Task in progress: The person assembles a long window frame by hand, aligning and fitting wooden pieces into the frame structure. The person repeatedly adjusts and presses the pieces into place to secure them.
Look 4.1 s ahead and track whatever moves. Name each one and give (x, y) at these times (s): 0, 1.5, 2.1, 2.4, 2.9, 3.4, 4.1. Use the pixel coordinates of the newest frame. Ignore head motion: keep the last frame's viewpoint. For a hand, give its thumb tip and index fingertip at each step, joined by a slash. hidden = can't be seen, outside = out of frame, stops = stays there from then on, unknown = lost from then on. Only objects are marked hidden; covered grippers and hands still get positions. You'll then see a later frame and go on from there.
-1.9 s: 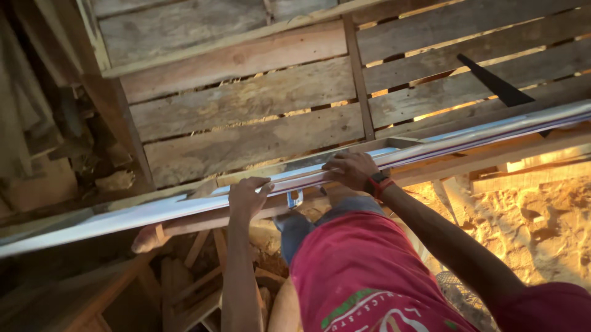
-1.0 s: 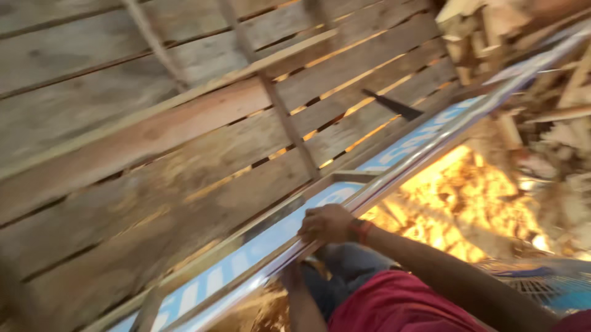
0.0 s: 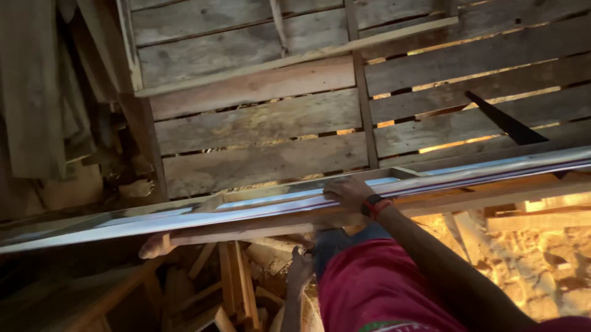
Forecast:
metal staple gun: (303, 251) (333, 226) (356, 221) (355, 216) (333, 219) (333, 228) (327, 229)
long wooden frame with printed banner: (323, 194) (336, 197) (341, 198) (363, 193) (348, 193) (338, 196) (336, 198)
left hand: (310, 254)/(295, 244) (345, 247)/(335, 237) (360, 240)/(347, 224) (357, 239)/(348, 223) (356, 240)/(356, 229) (363, 234)/(356, 227) (341, 260)/(335, 248)
right hand: (326, 197)/(326, 191) (336, 199)/(339, 194) (343, 199)/(342, 195) (356, 186)/(350, 192) (327, 206)/(341, 201) (333, 204)/(345, 202) (359, 178)/(358, 172)

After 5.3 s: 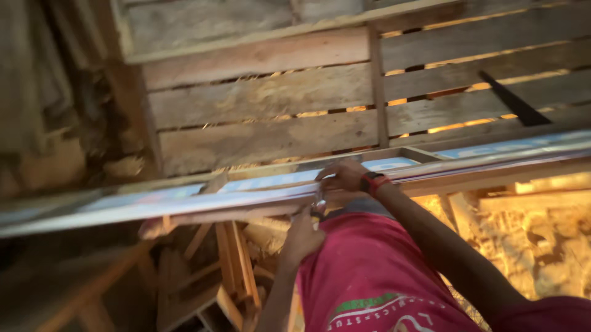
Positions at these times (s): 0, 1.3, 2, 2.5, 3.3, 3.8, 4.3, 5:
metal staple gun: (319, 202) (302, 215) (297, 217) (262, 226) (243, 224) (273, 229) (269, 220) (269, 211)
long wooden frame with printed banner: (328, 179) (329, 177) (318, 178) (312, 177) (299, 181) (303, 175) (303, 180) (299, 181)
left hand: (318, 230)/(318, 207) (331, 222)/(328, 215) (327, 215)/(324, 216) (275, 242)/(264, 232) (253, 243)/(246, 236) (284, 249)/(268, 236) (275, 245)/(272, 230) (274, 235)/(267, 221)
right hand: (322, 188)/(317, 182) (310, 187)/(317, 192) (316, 192)/(317, 193) (305, 196)/(301, 183) (258, 199)/(264, 192) (260, 185)/(260, 183) (272, 194)/(268, 189) (272, 193)/(269, 191)

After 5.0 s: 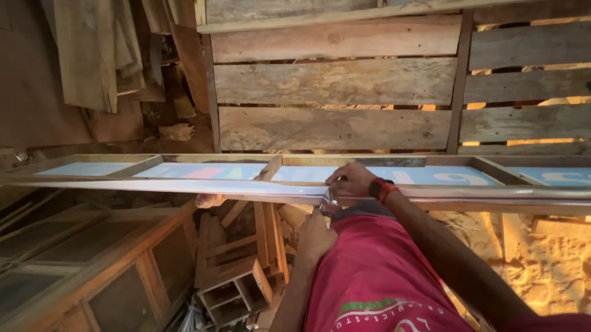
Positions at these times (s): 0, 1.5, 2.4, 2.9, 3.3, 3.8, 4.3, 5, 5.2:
metal staple gun: (325, 203) (284, 242) (240, 178) (259, 172) (260, 171) (259, 168) (265, 168) (260, 166) (247, 182)
long wooden frame with printed banner: (360, 177) (356, 173) (328, 181) (318, 174) (322, 177) (317, 175) (317, 176) (320, 177) (325, 175)
left hand: (328, 228)/(321, 212) (306, 251)/(303, 246) (238, 190)/(233, 173) (248, 182)/(251, 168) (249, 184)/(249, 175) (248, 179)/(250, 168) (257, 180)/(256, 171) (255, 181)/(251, 163) (243, 205)/(243, 186)
right hand: (332, 185)/(327, 182) (330, 182)/(327, 173) (266, 186)/(264, 179) (276, 181)/(279, 182) (280, 189)/(282, 187) (285, 180)/(287, 176) (285, 177)/(288, 178) (280, 179)/(286, 178) (279, 179)/(285, 177)

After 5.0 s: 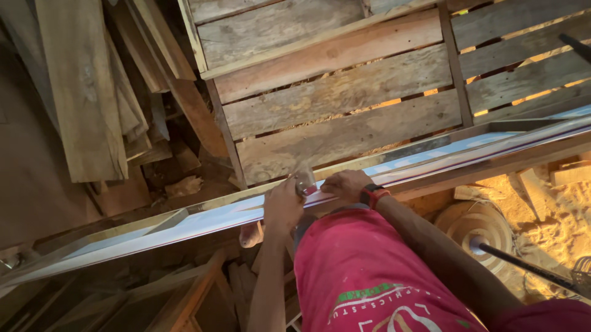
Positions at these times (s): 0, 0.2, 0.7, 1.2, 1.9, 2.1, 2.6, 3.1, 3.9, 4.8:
metal staple gun: (304, 181) (298, 198) (312, 219) (323, 207) (310, 215) (310, 220) (311, 222) (306, 219) (214, 228) (235, 209)
long wooden frame with printed banner: (365, 175) (367, 173) (367, 173) (366, 173) (372, 174) (378, 172) (375, 173) (372, 172) (337, 180) (332, 186)
left hand: (303, 197)/(295, 180) (301, 223)/(294, 204) (328, 244)/(330, 227) (329, 230)/(320, 211) (326, 230)/(325, 216) (333, 236)/(327, 223) (333, 234)/(325, 221) (329, 223)/(323, 215) (236, 238)/(229, 229) (240, 228)/(234, 208)
right hand: (324, 190)/(327, 189) (324, 189)/(326, 188) (323, 185)/(327, 183) (322, 187)/(325, 184) (302, 198)/(310, 192) (304, 202)/(313, 185) (309, 200)/(313, 193) (309, 197)/(312, 191) (288, 205)/(282, 197) (270, 214)/(271, 209)

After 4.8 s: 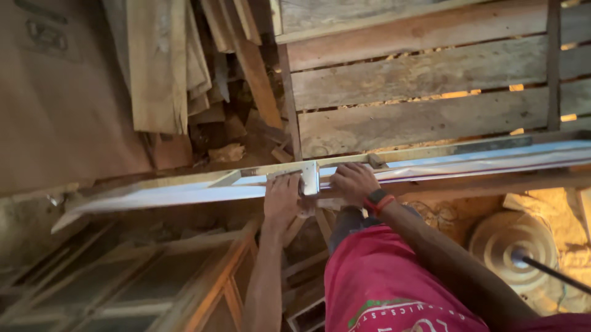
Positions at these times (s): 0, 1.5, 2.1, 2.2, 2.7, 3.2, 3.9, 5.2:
metal staple gun: (300, 177) (306, 170) (304, 163) (306, 163) (315, 169) (311, 166) (321, 174) (353, 188)
long wooden frame with printed banner: (406, 168) (419, 169) (416, 162) (418, 165) (436, 160) (437, 160) (433, 156) (431, 163)
left hand: (302, 196)/(300, 175) (302, 188)/(297, 168) (306, 183)/(297, 167) (305, 181)/(298, 163) (314, 190)/(306, 167) (304, 178)/(301, 169) (318, 193)/(310, 174) (350, 210)/(343, 196)
right hand: (333, 187)/(334, 182) (319, 198)/(323, 185) (330, 179)/(333, 176) (330, 180)/(332, 175) (360, 174)/(360, 171) (362, 171)/(365, 164) (357, 170)/(358, 169) (356, 175)/(357, 171)

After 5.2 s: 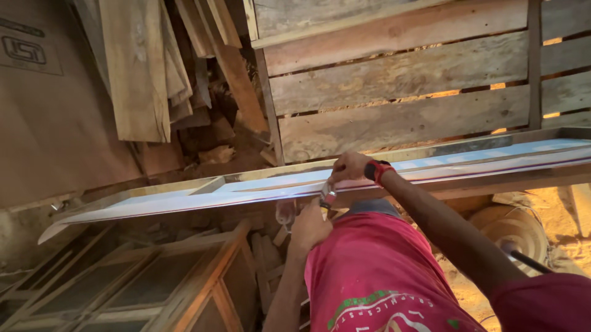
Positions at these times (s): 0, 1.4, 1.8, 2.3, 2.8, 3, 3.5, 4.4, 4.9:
metal staple gun: (327, 196) hidden hidden hidden (326, 203) (286, 214) (238, 212) (249, 193) (244, 210)
long wooden frame with printed banner: (406, 168) (405, 167) (398, 168) (396, 169) (397, 167) (394, 170) (359, 168) (372, 169) (370, 167)
left hand: (324, 218)/(318, 203) (330, 221)/(333, 214) (337, 227)/(338, 213) (335, 218)/(331, 211) (326, 229)/(326, 219) (300, 235)/(294, 226) (251, 229)/(243, 221) (260, 213)/(255, 203) (262, 227)/(259, 216)
right hand: (332, 181)/(335, 176) (306, 198)/(319, 183) (310, 194)/(321, 191) (313, 191)/(321, 192) (336, 162)/(339, 158) (341, 174)/(344, 166) (288, 177)/(291, 175) stops

